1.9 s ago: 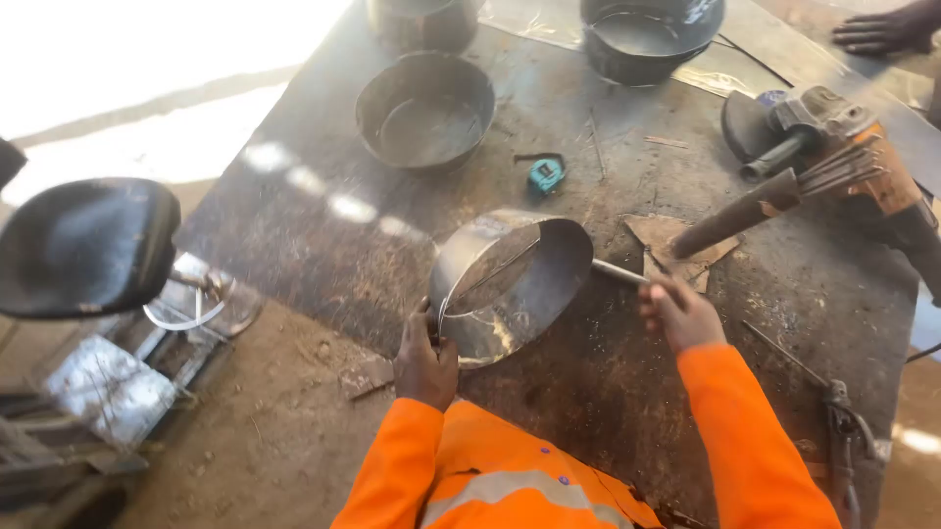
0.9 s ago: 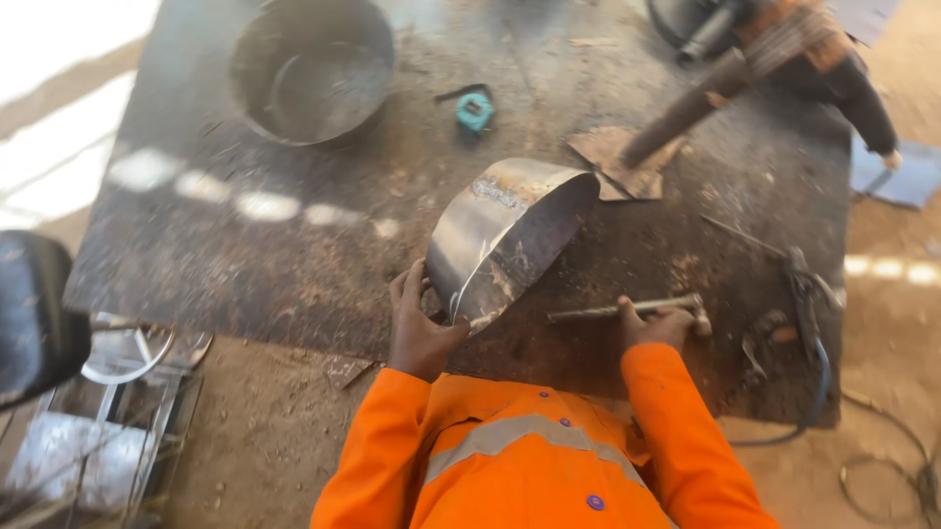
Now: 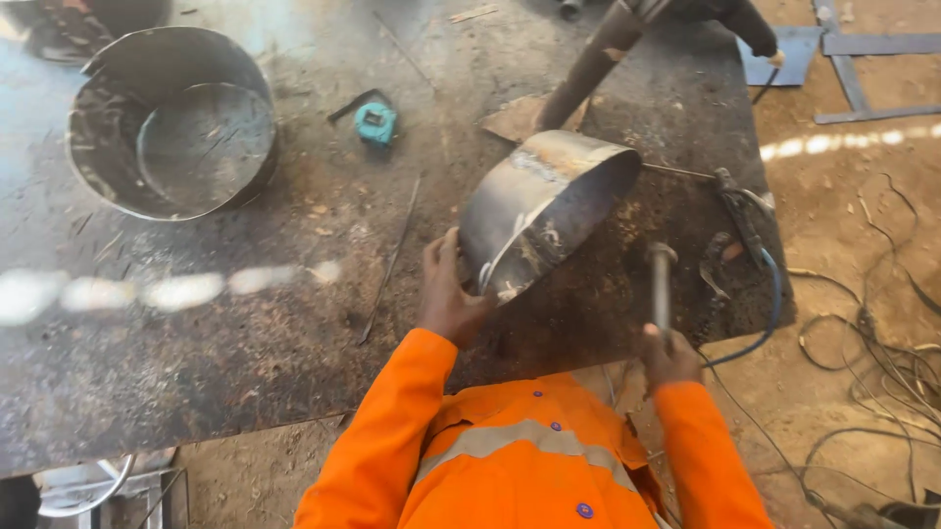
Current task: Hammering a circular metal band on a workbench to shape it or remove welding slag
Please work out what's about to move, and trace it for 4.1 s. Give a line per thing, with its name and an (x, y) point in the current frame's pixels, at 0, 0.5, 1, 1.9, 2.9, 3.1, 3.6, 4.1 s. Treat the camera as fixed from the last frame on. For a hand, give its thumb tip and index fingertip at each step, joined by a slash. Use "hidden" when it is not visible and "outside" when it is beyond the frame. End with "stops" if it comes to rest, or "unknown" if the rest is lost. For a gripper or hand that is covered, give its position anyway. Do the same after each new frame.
welded circular metal band: (547, 215) (555, 209) (563, 213) (579, 214) stops
metal-handled hammer: (662, 297) (572, 280) (606, 261) (624, 257) (577, 268) (602, 265) (606, 301) (587, 304)
left hand: (489, 290)/(454, 226) (495, 286)/(459, 216) (497, 281)/(464, 217) (509, 276)/(476, 207) (516, 272)/(481, 208) (513, 272)/(479, 207) (510, 277)/(480, 208) (507, 282)/(480, 211)
right hand: (649, 329)/(658, 333) (585, 308)/(590, 324) (626, 299)/(607, 323) (637, 302)/(609, 322) (600, 289)/(589, 316) (613, 299)/(591, 316) (636, 330)/(615, 347) (604, 335)/(602, 339)

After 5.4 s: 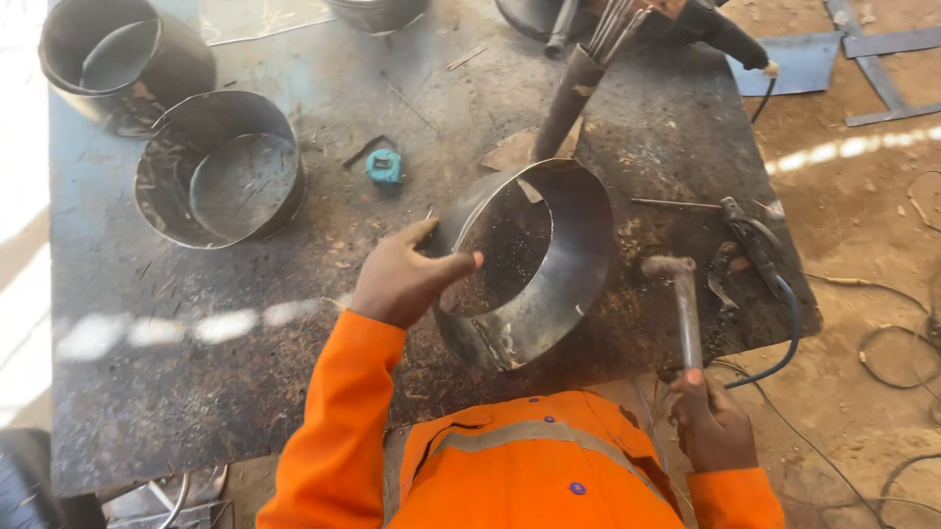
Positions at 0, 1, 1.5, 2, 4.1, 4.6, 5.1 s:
welded circular metal band: (525, 264) (545, 291) (565, 286) (579, 299) (588, 288) (597, 314) (577, 280)
metal-handled hammer: (688, 326) (745, 283) (731, 291) (676, 299) hidden (740, 325) (794, 300)
left hand: (479, 265)/(439, 221) (498, 345)/(470, 268) (506, 334)/(486, 262) (515, 347)/(502, 271) (530, 340)/(525, 267) (559, 377)/(524, 285) (550, 345)/(516, 270)
right hand: (693, 366)/(669, 392) (796, 362)/(735, 380) (798, 373)/(743, 379) (727, 349)/(704, 353) unknown

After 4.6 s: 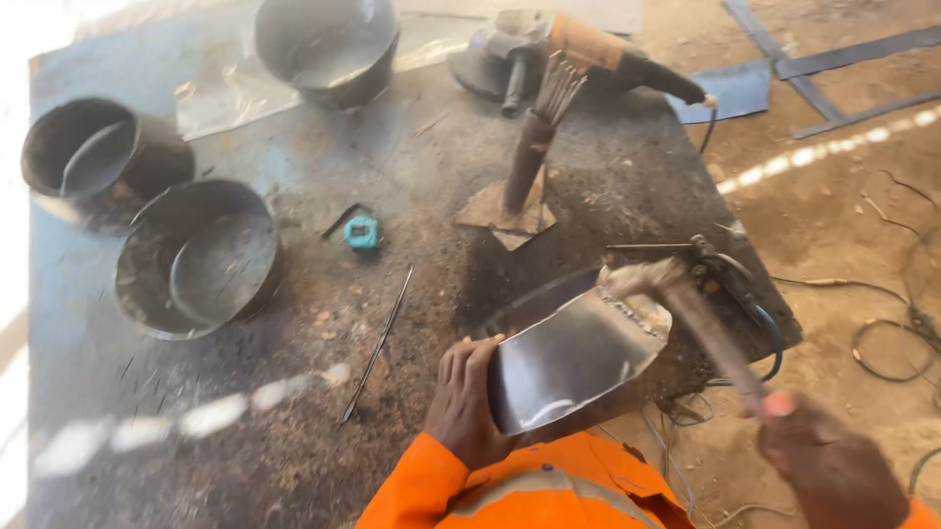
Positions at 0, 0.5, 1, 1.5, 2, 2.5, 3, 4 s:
welded circular metal band: (570, 353) (547, 321) (546, 337) (569, 345) (469, 288) (483, 327) (483, 329) (510, 323)
metal-handled hammer: (713, 341) (758, 309) (807, 275) (698, 335) (729, 359) (665, 360) (621, 307) (592, 326)
left hand: (544, 421)/(497, 333) (531, 389)/(486, 320) (525, 411)/(481, 333) (544, 423)/(499, 333) (426, 329)/(428, 331) (480, 421)/(480, 448) (501, 431)/(484, 412) (497, 414)/(490, 415)

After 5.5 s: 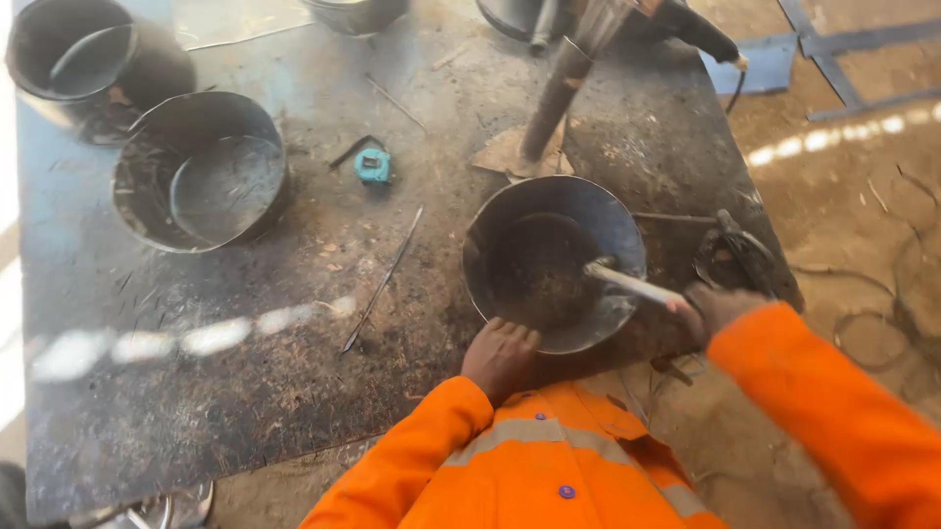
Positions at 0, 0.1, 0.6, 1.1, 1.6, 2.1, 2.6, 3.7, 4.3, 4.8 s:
welded circular metal band: (554, 264) (560, 270) (524, 280) (543, 267) (542, 276) (540, 269) (575, 298) (567, 263) (567, 270) (579, 268)
metal-handled hammer: (641, 289) (649, 298) (629, 312) (597, 253) (671, 277) (607, 259) (725, 262) (642, 295) (640, 261) (688, 301)
left hand: (537, 350)/(529, 349) (529, 353)/(528, 353) (453, 342)/(466, 331) (484, 336)/(479, 332) (582, 369)/(565, 360) (567, 362)/(551, 358) (666, 297)/(652, 301) (535, 317)/(507, 335) (538, 309)/(522, 326) (553, 302)/(533, 321)
right hand: (677, 305)/(696, 304) (691, 323)/(707, 328) (669, 357)/(674, 347) (635, 273)/(651, 275) (701, 318)/(707, 323) (638, 298)/(643, 295) (755, 310)/(732, 320) (678, 346)/(669, 339) (673, 274)/(697, 275) (736, 324)/(745, 329)

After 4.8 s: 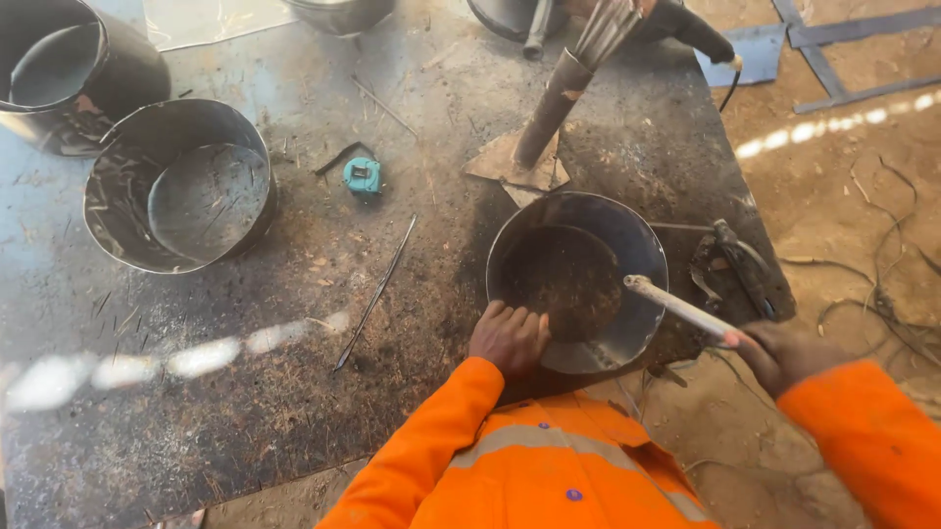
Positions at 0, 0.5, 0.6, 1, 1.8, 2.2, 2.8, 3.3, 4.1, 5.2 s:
welded circular metal band: (576, 282) (584, 277) (591, 278) (539, 288) (499, 305) (502, 295) (502, 298) (510, 299) (513, 294) (524, 289)
metal-handled hammer: (685, 312) (765, 308) (771, 327) (752, 362) (573, 291) (520, 270) (519, 253) (600, 297) (641, 389) (641, 371)
left hand: (550, 317)/(530, 336) (535, 349)/(522, 325) (525, 323)/(521, 327) (447, 246)/(456, 273) (438, 331)/(444, 360) (431, 334)/(451, 353) (449, 330)/(464, 351) (458, 330)/(468, 355) (456, 325)/(467, 353) (461, 324)/(475, 354)
right hand: (734, 338)/(742, 339) (790, 366)/(761, 371) (781, 377)/(751, 382) (748, 403)/(723, 407) (621, 339)/(596, 349) (554, 299)/(569, 308) (562, 283)/(565, 290) (636, 339)/(629, 358) (684, 438)/(679, 429) (688, 426)/(682, 428)

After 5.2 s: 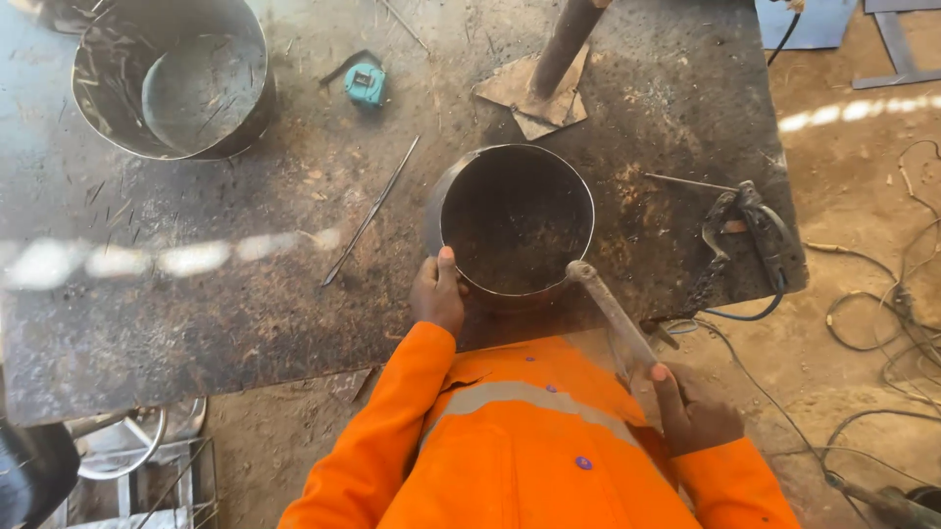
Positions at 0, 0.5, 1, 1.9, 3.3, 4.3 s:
welded circular metal band: (510, 225) (509, 229) (513, 225) (566, 184) (559, 200) (579, 195)
metal-handled hammer: (620, 322) (632, 326) (624, 320) (651, 349) (649, 336) (581, 261)
left hand: (440, 254)/(452, 286) (425, 243)/(425, 260) (438, 233)/(417, 246) (506, 185)/(490, 224) (492, 257)/(473, 256) (492, 252)/(488, 246)
right hand: (658, 377)/(654, 382) (660, 380)/(643, 382) (653, 364)/(634, 375) (661, 383)/(631, 405) (664, 379)/(643, 390) (605, 284)/(604, 292)

